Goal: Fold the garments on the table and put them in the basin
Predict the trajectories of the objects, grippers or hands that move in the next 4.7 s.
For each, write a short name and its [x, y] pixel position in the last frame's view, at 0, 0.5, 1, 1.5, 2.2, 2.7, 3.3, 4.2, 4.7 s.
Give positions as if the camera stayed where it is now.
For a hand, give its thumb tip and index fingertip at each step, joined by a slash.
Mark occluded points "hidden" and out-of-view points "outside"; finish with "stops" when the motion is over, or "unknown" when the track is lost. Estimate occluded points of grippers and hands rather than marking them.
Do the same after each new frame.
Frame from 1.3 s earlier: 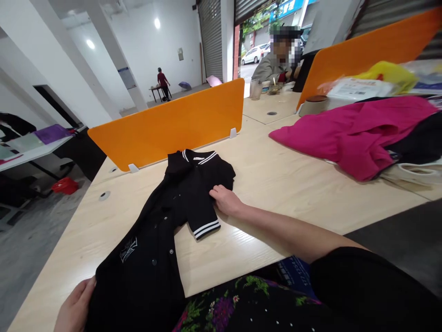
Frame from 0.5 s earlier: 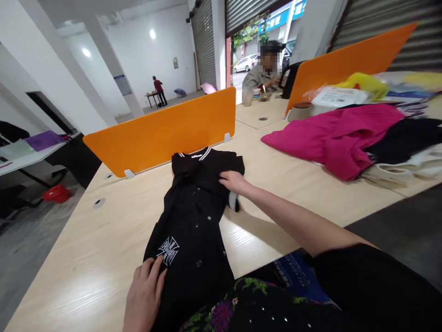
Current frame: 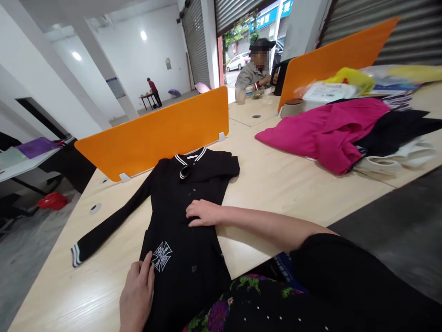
black varsity jacket with white stripes: [185, 231] [193, 223] [194, 219] [182, 224] [180, 231] [185, 238] [180, 241] [179, 232] [181, 235]
left hand: [152, 268]/[155, 256] [162, 247]/[162, 239] [169, 212]/[166, 200] [160, 214]/[156, 204] [163, 225]/[161, 220] [170, 252]/[164, 237] [168, 250]/[165, 235] [184, 262]/[192, 253] [197, 278]/[203, 276]
right hand: [187, 224]/[187, 219] [231, 165]/[227, 164] [271, 166]/[270, 158] [198, 182]/[195, 176] [212, 247]/[218, 245] [243, 208]/[250, 209] [205, 296]/[198, 284] [208, 179]/[207, 173] [199, 172]/[201, 173]

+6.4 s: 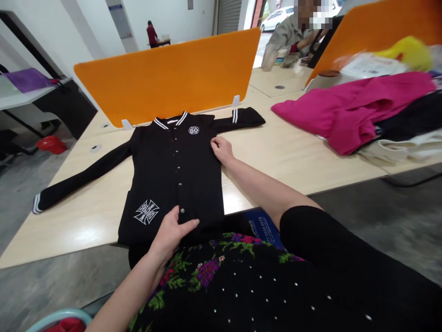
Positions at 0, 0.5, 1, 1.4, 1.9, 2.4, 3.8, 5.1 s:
black varsity jacket with white stripes: [177, 181] [183, 185] [180, 185] [176, 186] [179, 186] [187, 187] [184, 177] [191, 186]
left hand: [200, 217]/[194, 206] [219, 243]/[222, 225] [184, 243]/[188, 231] [177, 252]/[180, 253] [144, 198]/[143, 191] [163, 168]/[159, 157] [190, 146]/[186, 137] [196, 170]/[194, 157]
right hand: [213, 142]/[209, 143] [213, 143]/[210, 144] [213, 143]/[209, 144] [214, 142]/[211, 142] [216, 142]/[213, 134] [187, 141]/[192, 138] [231, 127]/[227, 128] [260, 225]/[249, 213]

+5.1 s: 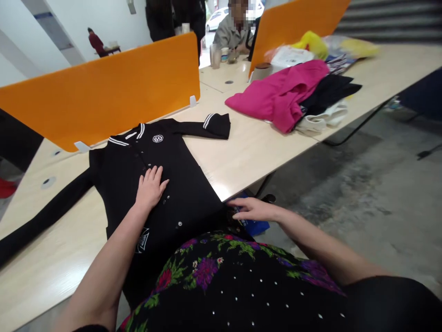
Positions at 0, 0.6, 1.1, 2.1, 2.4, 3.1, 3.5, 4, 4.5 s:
black varsity jacket with white stripes: [164, 197] [168, 204] [168, 202] [167, 198] [161, 192] [153, 194] [157, 198] [153, 200] [157, 194]
right hand: [233, 217]/[224, 208] [232, 212]/[221, 214] [229, 203]/[216, 212] [227, 208]/[225, 208] [227, 211]/[226, 213] [180, 221]/[181, 227] [181, 199]/[175, 183] [196, 168]/[192, 159] [222, 120]/[220, 121]

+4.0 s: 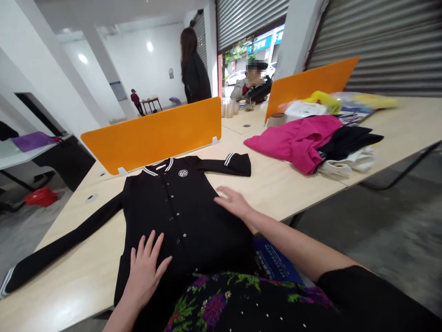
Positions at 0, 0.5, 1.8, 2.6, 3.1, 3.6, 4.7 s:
left hand: [165, 255]/[164, 234] [191, 208]/[188, 197] [160, 198]/[156, 198] [141, 208]/[139, 201] [113, 217]/[114, 220] unknown
right hand: [218, 199]/[215, 190] [244, 158]/[242, 158] [182, 178]/[180, 169] [190, 170]/[183, 167] [185, 180]/[182, 176] [181, 180]/[178, 175] [191, 174]/[188, 172]

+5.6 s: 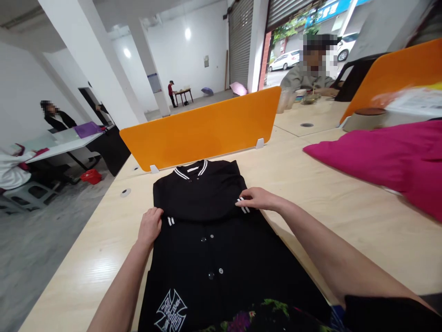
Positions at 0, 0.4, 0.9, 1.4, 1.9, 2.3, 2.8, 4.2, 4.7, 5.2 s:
left hand: [157, 218]/[163, 216] [166, 200]/[171, 195] [163, 194]/[166, 192] [172, 194]/[165, 188] [175, 196]/[171, 189] [185, 206]/[181, 196] [176, 217]/[178, 218] [184, 206]/[180, 197] [125, 282]/[120, 278] outside/[173, 316]
right hand: [236, 203]/[242, 205] [243, 209]/[236, 202] [233, 202]/[229, 190] [230, 195]/[228, 186] [240, 188]/[239, 188] [221, 214]/[214, 203] [234, 196]/[222, 192] [212, 194]/[212, 184] [297, 213]/[288, 211] [297, 321]/[288, 292]

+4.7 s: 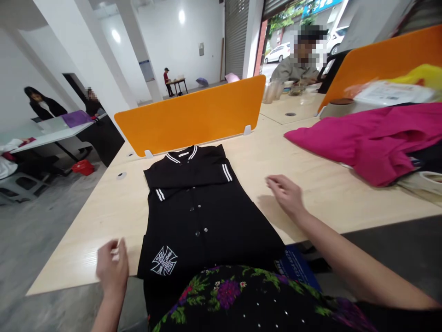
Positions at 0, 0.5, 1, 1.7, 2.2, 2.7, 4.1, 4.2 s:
black varsity jacket with white stripes: [197, 212] [198, 213] [200, 218] [193, 195] [189, 182] [190, 190] [190, 201] [190, 201]
left hand: [127, 241]/[122, 240] [174, 280]/[168, 271] [168, 272]/[168, 263] unknown
right hand: [269, 181]/[263, 181] [266, 263]/[262, 247] [252, 276]/[244, 258] unknown

